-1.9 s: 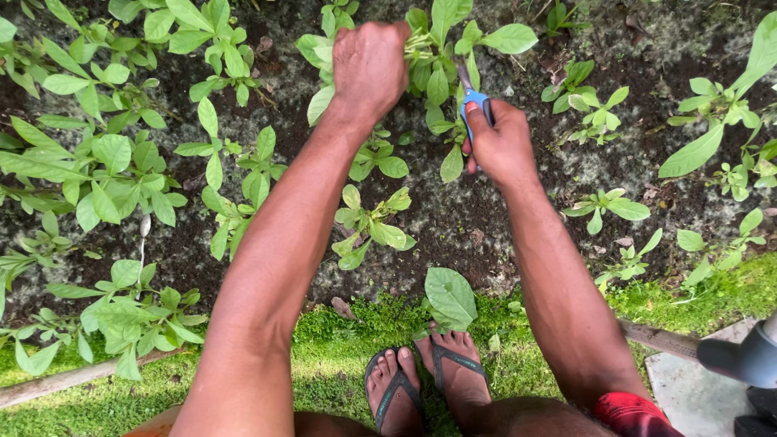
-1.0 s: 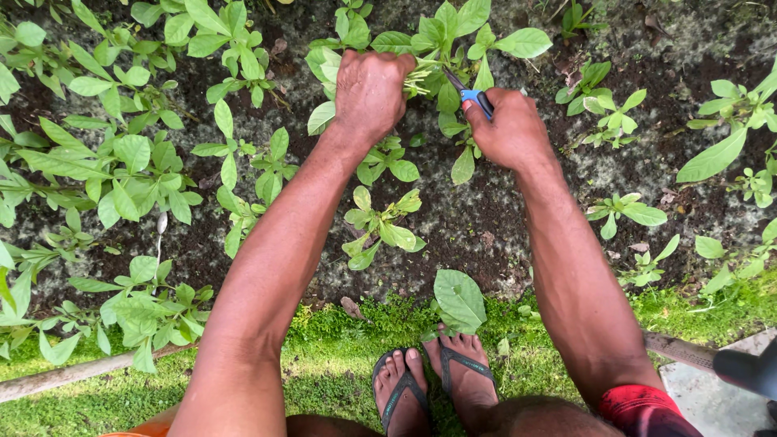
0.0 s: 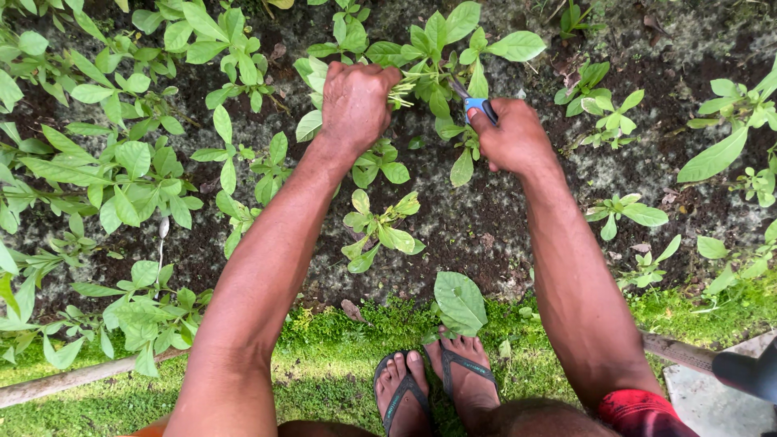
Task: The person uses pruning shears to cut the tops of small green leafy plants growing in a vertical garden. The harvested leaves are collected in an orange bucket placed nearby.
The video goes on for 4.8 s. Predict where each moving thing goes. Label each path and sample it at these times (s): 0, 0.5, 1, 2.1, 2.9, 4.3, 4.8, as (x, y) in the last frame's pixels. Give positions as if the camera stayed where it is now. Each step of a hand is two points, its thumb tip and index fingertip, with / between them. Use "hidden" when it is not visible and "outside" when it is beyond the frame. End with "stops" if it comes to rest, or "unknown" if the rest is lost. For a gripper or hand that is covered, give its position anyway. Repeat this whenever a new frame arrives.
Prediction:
blue-handled pruning shears: (474, 106) (467, 104) (465, 105) (470, 113) (487, 122) (493, 191) (478, 241)
bunch of cut green leaves: (352, 93) (351, 91) (363, 93) (366, 90) (395, 92) (419, 196) (437, 256)
small two-leaf sprig: hidden hidden hidden hidden hidden (480, 159) (494, 223)
left hand: (366, 91)/(391, 82) (367, 88)/(391, 74) (388, 91)/(401, 90) (405, 85)/(407, 81) (419, 78)/(426, 74) (475, 176)/(478, 163) (475, 228)/(474, 219)
right hand: (468, 112)/(476, 131) (460, 106)/(466, 127) (453, 106)/(460, 129) (453, 117)/(462, 140) (474, 130)/(470, 147) (487, 202)/(482, 200) (474, 255)/(489, 227)

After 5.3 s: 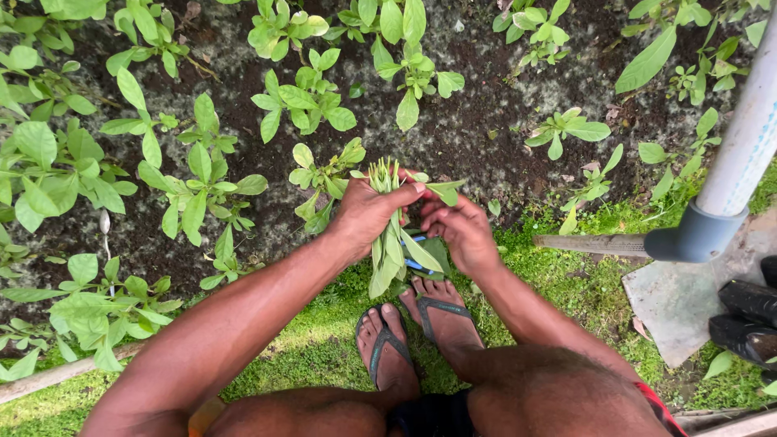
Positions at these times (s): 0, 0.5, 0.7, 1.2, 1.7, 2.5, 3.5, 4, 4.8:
blue-handled pruning shears: (415, 249) (415, 249) (415, 249) (415, 249) (415, 249) (357, 242) (354, 236) (353, 181) (296, 199)
bunch of cut green leaves: (391, 225) (403, 235) (398, 243) (401, 246) (397, 258) (300, 155) outside (144, 120) (132, 138)
small two-leaf sprig: (444, 189) (468, 186) (495, 169) (479, 176) (476, 180) (441, 190) stops
large broad green leaf: (433, 255) (433, 255) (433, 255) (433, 255) (433, 255) hidden (366, 223) (377, 229) (395, 202)
left hand: (418, 191)/(420, 185) (434, 208)/(433, 196) (430, 217)/(429, 206) (433, 221)/(432, 213) (438, 234)/(434, 226) (342, 96)/(342, 89) outside (178, 111)/(212, 100) (167, 128)/(185, 125)
right hand: (434, 216)/(425, 199) (463, 196)/(460, 192) (499, 181)/(493, 174) (488, 184)/(489, 179) (483, 185)/(483, 180) (392, 266)/(371, 225) (374, 200)/(378, 166) (379, 154)/(372, 150) (307, 177)/(308, 180)

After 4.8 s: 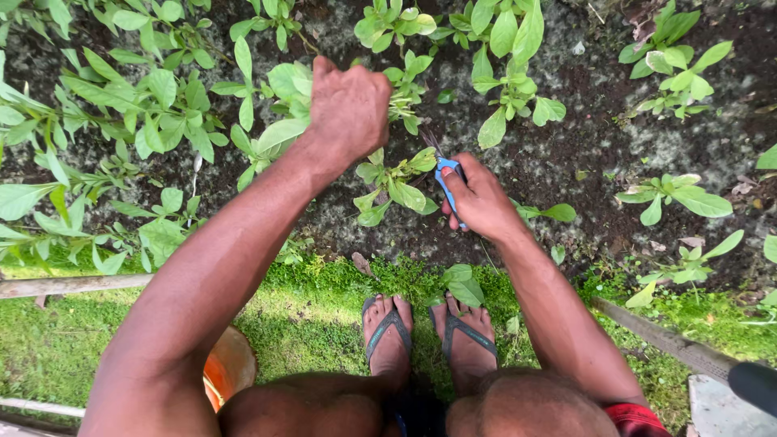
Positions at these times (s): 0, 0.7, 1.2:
blue-handled pruning shears: (446, 171) (426, 157) (424, 154)
bunch of cut green leaves: (328, 109) (323, 127) (324, 131)
left hand: (353, 107)/(364, 107) (361, 132)/(367, 126) (360, 134)/(369, 128)

